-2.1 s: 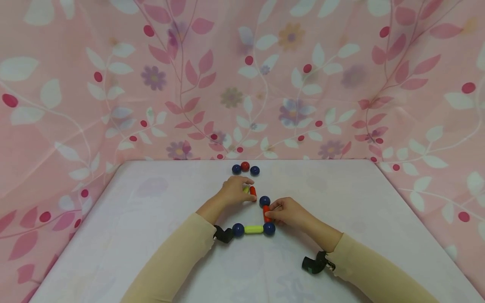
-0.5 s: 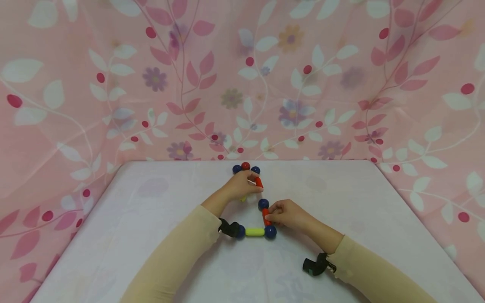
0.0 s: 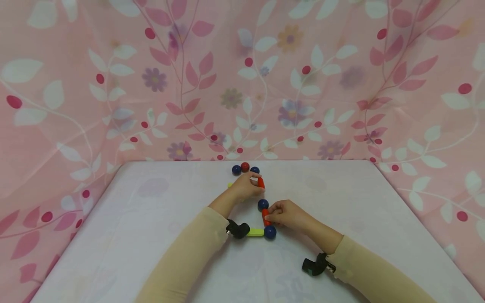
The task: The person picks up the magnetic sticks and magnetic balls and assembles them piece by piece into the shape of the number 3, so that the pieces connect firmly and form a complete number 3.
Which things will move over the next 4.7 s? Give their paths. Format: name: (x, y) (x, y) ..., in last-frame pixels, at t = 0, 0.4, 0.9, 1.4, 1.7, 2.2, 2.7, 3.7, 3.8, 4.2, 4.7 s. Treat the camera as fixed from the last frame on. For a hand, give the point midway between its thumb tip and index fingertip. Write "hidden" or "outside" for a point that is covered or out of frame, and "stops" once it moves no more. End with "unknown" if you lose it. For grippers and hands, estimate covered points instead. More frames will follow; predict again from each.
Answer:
red magnetic stick: (261, 183) (260, 187) (261, 191) stops
left hand: (261, 184) (261, 188) (261, 191) (262, 191) (261, 191) (261, 191) (261, 191) (238, 171) stops

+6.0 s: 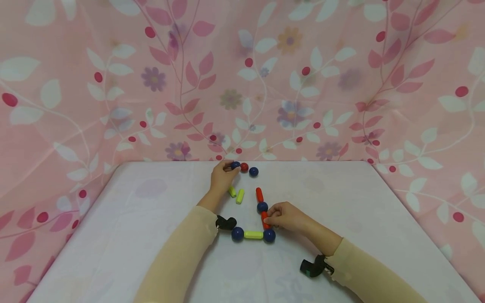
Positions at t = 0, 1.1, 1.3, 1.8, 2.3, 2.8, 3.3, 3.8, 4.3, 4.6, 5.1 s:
blue magnetic ball: (236, 166) (253, 180) (254, 182) (254, 183) (256, 184) stops
left hand: (235, 165) (251, 179) (253, 181) (254, 182) (255, 183) (256, 183) (255, 184) (248, 182) (239, 182) (234, 182) (228, 183)

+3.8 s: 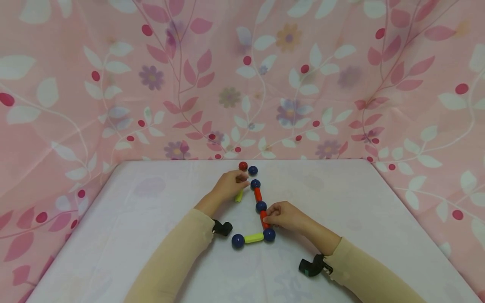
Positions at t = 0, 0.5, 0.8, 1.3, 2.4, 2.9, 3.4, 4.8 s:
yellow magnetic stick: (232, 191) (232, 191) (232, 191) (230, 190) (230, 191) (230, 191) (232, 183) (245, 183)
left hand: (247, 181) (238, 181) (233, 181) (227, 182) (228, 191) (226, 190) (229, 184) (241, 184)
right hand: (263, 220) (264, 220) (263, 220) (264, 220) (265, 221) (267, 220) (269, 199) (256, 182)

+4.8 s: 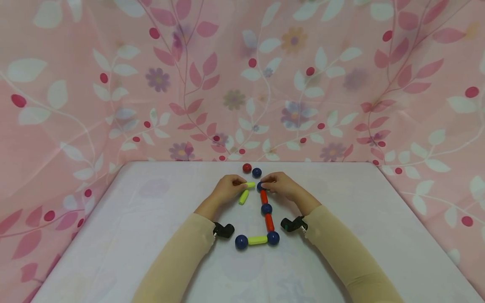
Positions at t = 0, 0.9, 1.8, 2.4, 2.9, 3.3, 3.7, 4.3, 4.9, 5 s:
red magnetic ball: (247, 168) (247, 168) (247, 168) (247, 168) (247, 168) (246, 168) (244, 168) (243, 171) (237, 180) (238, 182)
left hand: (245, 185) (247, 185) (245, 184) (243, 170) (247, 166) (247, 167) (245, 167) (242, 170) (236, 179) (237, 181)

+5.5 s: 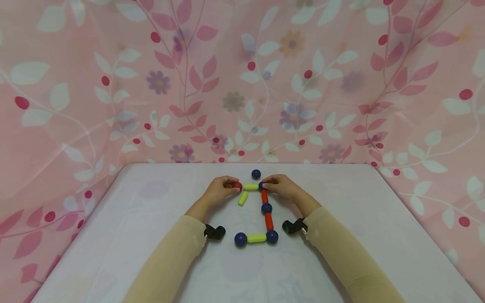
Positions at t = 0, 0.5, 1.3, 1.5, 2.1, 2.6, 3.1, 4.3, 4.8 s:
left hand: (238, 186) (238, 187) (238, 185) (238, 184) (237, 184) (235, 191) (242, 198) (239, 203) (240, 203)
right hand: (261, 185) (261, 185) (261, 183) (262, 183) (262, 182) (262, 182) (262, 182) (265, 183) (266, 195)

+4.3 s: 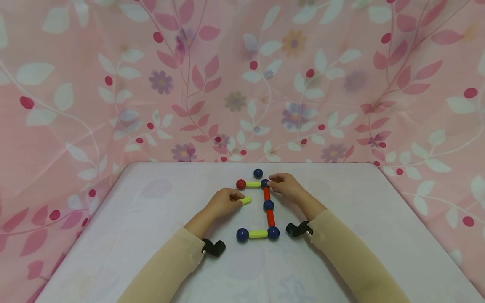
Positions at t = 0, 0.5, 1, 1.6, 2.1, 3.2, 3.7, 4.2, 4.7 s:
yellow magnetic stick: (245, 200) (245, 201) (245, 201) (248, 205) (255, 204) (258, 205) stops
left hand: (241, 202) (242, 202) (242, 202) (246, 206) (252, 205) (254, 205) (256, 205) (256, 205) (257, 201)
right hand: (267, 182) (268, 194) (267, 203) (267, 203) (267, 203) (269, 204) stops

